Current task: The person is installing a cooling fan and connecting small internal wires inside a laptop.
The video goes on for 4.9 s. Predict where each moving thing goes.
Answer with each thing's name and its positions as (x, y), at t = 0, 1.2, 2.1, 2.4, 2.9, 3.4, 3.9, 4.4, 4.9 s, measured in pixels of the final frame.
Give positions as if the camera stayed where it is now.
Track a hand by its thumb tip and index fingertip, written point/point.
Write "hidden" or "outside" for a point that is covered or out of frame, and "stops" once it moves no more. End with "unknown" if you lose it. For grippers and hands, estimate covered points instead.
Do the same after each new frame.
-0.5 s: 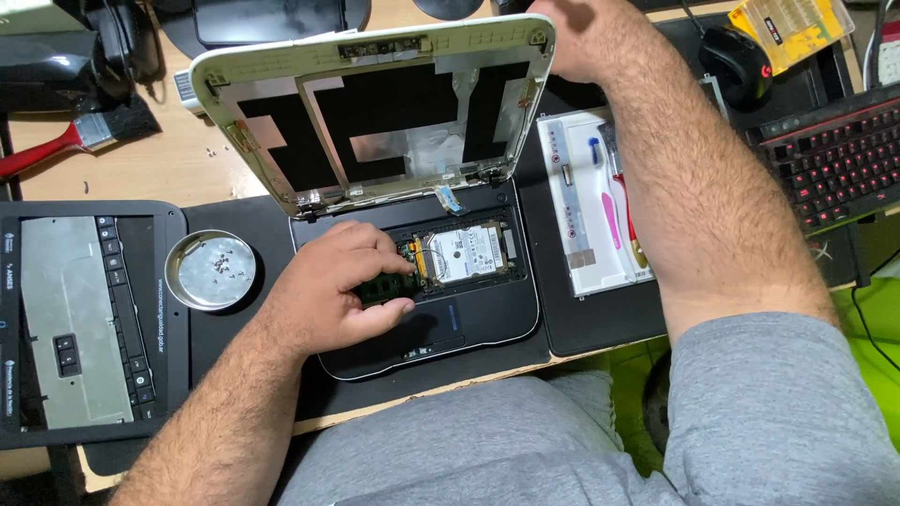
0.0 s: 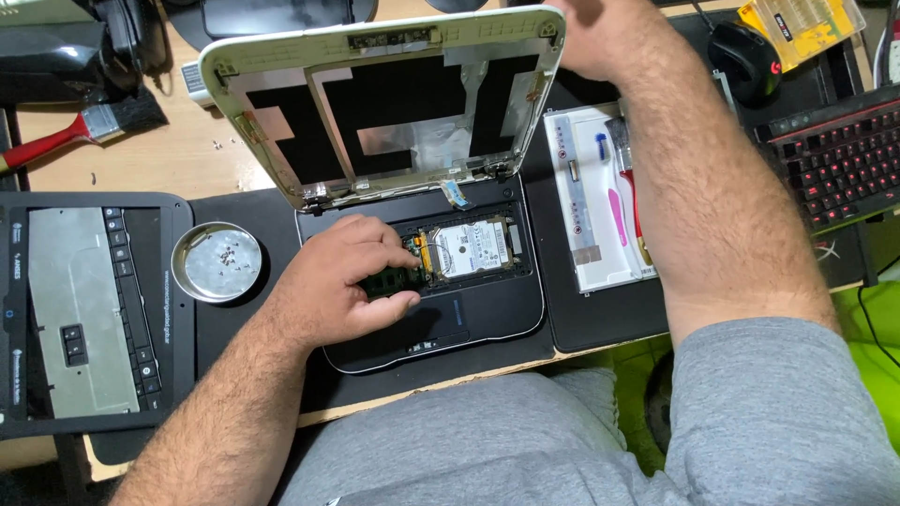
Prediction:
left hand: (416, 297)/(415, 265) (381, 249)/(369, 259) (418, 289)/(404, 262) (418, 282)/(404, 261) (416, 270)/(398, 264) (406, 261)/(392, 250) (405, 258)/(395, 241) (434, 231)/(438, 222) (426, 232)/(415, 212)
right hand: (541, 40)/(548, 34) (416, 219)/(421, 215) (412, 215)/(424, 216) (411, 217)/(423, 218) (407, 223)/(423, 204) (403, 241)/(417, 212) (417, 218)/(414, 203) (424, 227)/(397, 217) (425, 220)/(404, 211)

